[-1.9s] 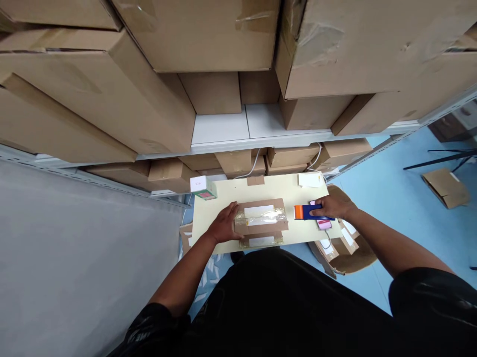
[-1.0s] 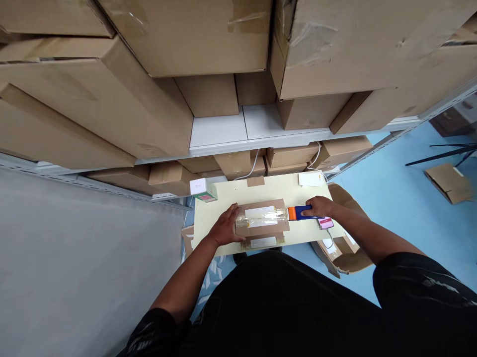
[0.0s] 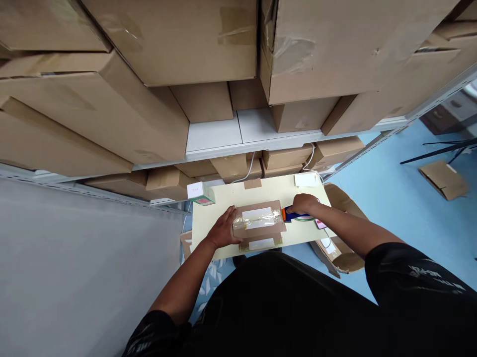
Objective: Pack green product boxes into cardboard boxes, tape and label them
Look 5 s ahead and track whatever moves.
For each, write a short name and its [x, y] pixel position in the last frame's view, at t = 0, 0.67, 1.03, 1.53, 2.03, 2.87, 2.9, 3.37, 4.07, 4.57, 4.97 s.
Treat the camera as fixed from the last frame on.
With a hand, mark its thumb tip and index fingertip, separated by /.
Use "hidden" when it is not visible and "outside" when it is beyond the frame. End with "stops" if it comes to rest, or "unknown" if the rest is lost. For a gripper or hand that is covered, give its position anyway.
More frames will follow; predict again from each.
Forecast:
left hand: [240, 242]/[237, 209] [241, 243]/[238, 209] [242, 244]/[238, 209] [236, 222]/[233, 215] [226, 218]/[232, 218] [227, 236]/[229, 224] [227, 236]/[229, 226] [219, 225]/[228, 226] [217, 220]/[229, 222] [239, 225]/[243, 225] [237, 221]/[236, 222]
right hand: [286, 214]/[296, 209] [291, 210]/[296, 211] [288, 214]/[290, 212] [278, 211]/[277, 215] [283, 206]/[278, 211] [284, 222]/[280, 218] [283, 221]/[280, 219] [279, 213]/[277, 215] [278, 210]/[277, 214] [254, 230]/[251, 229] [266, 226]/[266, 226]

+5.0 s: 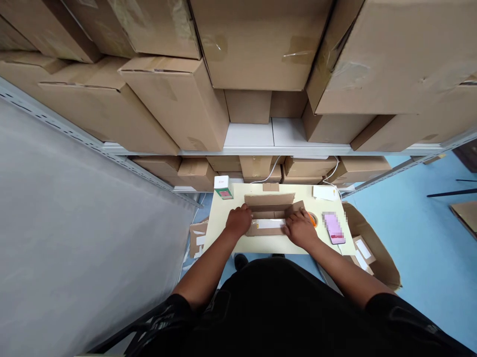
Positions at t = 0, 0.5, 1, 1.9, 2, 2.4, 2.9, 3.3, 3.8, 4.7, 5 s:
small cardboard box with white labels: [269, 217] [270, 218] [269, 224] [270, 225] [270, 225] [266, 223] [267, 224] [254, 246] [217, 343] outside outside
left hand: [254, 216]/[253, 217] [251, 226]/[253, 210] [251, 238]/[248, 220] [255, 246]/[245, 224] unknown
right hand: [282, 226]/[282, 226] [291, 221]/[294, 227] [291, 229]/[291, 213] [290, 229]/[293, 217] [290, 228]/[293, 217] [290, 227]/[292, 218] [291, 221]/[288, 213] [275, 229]/[267, 221] [233, 303]/[227, 289] outside outside

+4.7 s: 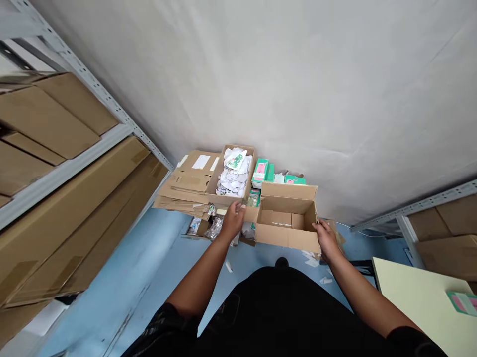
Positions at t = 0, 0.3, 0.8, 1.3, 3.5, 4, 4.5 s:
small cardboard box with white labels: [287, 218] [289, 206] [281, 198] [273, 195] outside outside outside
white paper with green print: [236, 159] [236, 159] [236, 159] [241, 144] outside outside outside
left hand: [244, 206]/[242, 203] [238, 192]/[237, 190] [231, 167]/[229, 159] [235, 154]/[235, 154] [441, 321]/[425, 308] [469, 332]/[464, 324] [470, 313]/[458, 304]
right hand: [313, 224]/[311, 216] [312, 210]/[309, 205] [306, 208]/[306, 205] [296, 208]/[299, 206] outside unknown

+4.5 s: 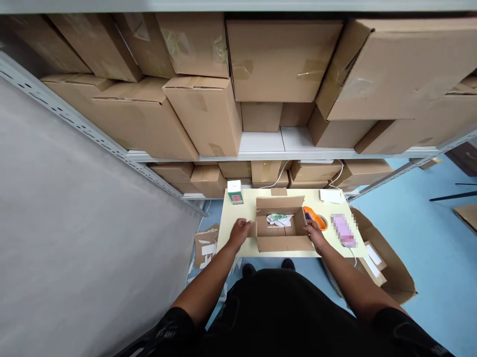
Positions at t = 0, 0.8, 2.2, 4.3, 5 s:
small cardboard box with white labels: [282, 224] [283, 219] [283, 219] [262, 285] outside
green and white product box: [236, 192] [233, 191] [277, 218] [252, 269] outside
left hand: [249, 220]/[246, 220] [235, 189]/[223, 181] [268, 220]/[261, 212] [257, 337]/[241, 327] outside

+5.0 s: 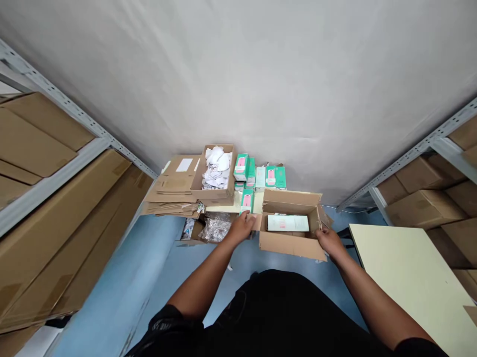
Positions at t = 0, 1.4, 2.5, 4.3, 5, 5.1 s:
small cardboard box with white labels: [291, 225] [275, 192] [265, 185] [453, 305] [445, 304] [446, 304]
green and white product box: [288, 223] [274, 191] [264, 186] [458, 307] [476, 307] [476, 307]
crumpled white paper: hidden [205, 173] [257, 189] [434, 290] [439, 293] [439, 293]
left hand: [254, 216]/[251, 211] [198, 175]/[195, 173] [242, 184]/[244, 181] [424, 271]/[420, 263] [427, 253]/[414, 251] [429, 249]/[413, 252]
right hand: [316, 231]/[314, 236] [295, 193]/[294, 198] [285, 198]/[284, 203] [469, 352]/[453, 348] outside outside

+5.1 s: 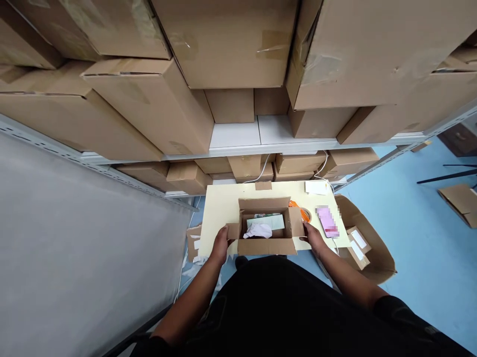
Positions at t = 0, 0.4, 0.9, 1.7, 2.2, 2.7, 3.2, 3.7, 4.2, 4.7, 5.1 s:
orange and blue tape dispenser: [301, 212] [301, 212] [301, 212] [301, 212] [297, 210] [302, 206] [266, 220] [264, 221] [266, 220] [273, 219] [270, 222]
left hand: [227, 224]/[232, 224] [240, 244]/[247, 236] [242, 230]/[239, 218] [245, 230]/[245, 219] [245, 226]/[244, 217] [246, 228]/[244, 217] [247, 231]/[246, 220] [247, 217]/[248, 221] [233, 221]/[237, 221] [224, 223]/[227, 222] [239, 223]/[241, 220]
right hand: [305, 221]/[298, 224] [295, 244]/[285, 235] [288, 228]/[288, 217] [286, 228]/[287, 216] [298, 218]/[299, 216] [304, 216]/[306, 218] [268, 217]/[277, 224] [264, 218]/[275, 225] [265, 218]/[274, 225] stops

